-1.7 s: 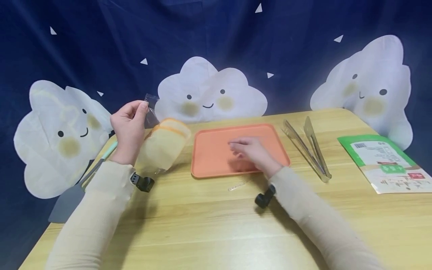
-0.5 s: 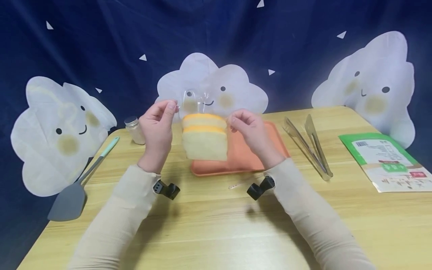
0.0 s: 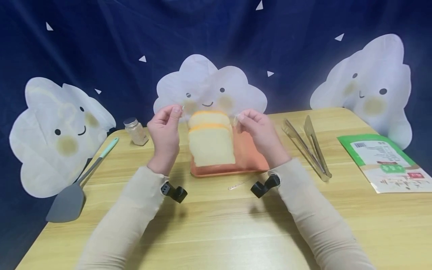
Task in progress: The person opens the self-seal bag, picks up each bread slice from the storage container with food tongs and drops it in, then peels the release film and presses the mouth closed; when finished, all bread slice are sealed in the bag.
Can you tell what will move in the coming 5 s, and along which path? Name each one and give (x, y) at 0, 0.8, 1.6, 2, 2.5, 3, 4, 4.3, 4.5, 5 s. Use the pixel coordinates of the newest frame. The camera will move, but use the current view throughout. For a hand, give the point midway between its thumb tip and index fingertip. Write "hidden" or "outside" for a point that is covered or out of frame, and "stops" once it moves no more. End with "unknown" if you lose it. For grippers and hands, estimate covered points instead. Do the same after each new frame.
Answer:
clear self-seal bag with bread slices: (211, 137) (216, 134) (215, 137) (215, 137) (217, 139) (224, 140) (212, 141) (210, 144) (209, 144) (213, 145)
left hand: (178, 106) (179, 100) (179, 105) (181, 104) (184, 102) (190, 101) (187, 103) (190, 103) (189, 104) (183, 107)
right hand: (239, 118) (246, 111) (246, 117) (246, 114) (248, 116) (247, 116) (254, 120) (247, 121) (246, 122) (251, 119)

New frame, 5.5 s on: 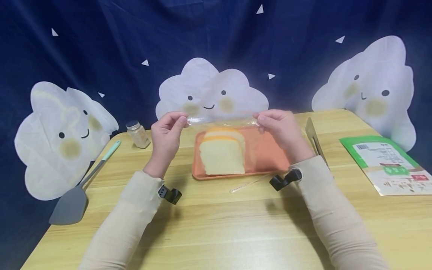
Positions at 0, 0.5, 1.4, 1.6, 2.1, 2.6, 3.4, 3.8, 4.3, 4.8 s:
clear self-seal bag with bread slices: (222, 148) (225, 148) (228, 148) (228, 148) (228, 147) (227, 147) (231, 149) (231, 149) (228, 149) (225, 149)
left hand: (184, 116) (187, 120) (188, 122) (188, 121) (194, 123) (194, 121) (204, 120) (204, 122) (199, 124) (194, 124)
right hand: (256, 117) (258, 115) (266, 112) (266, 108) (260, 119) (258, 114) (214, 129) (215, 132) (233, 131) (251, 128)

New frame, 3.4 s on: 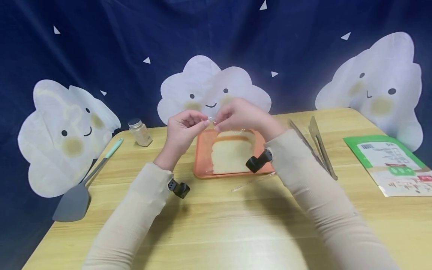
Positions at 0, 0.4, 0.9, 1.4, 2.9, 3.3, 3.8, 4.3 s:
clear self-seal bag with bread slices: (233, 149) (232, 149) (229, 149) (227, 149) (187, 145) (164, 162) (167, 162) (167, 166)
left hand: (205, 119) (206, 122) (200, 123) (195, 124) (144, 115) (125, 126) (138, 128) (147, 134)
right hand: (216, 128) (217, 132) (235, 130) (253, 127) (218, 115) (194, 134) (191, 134) (192, 142)

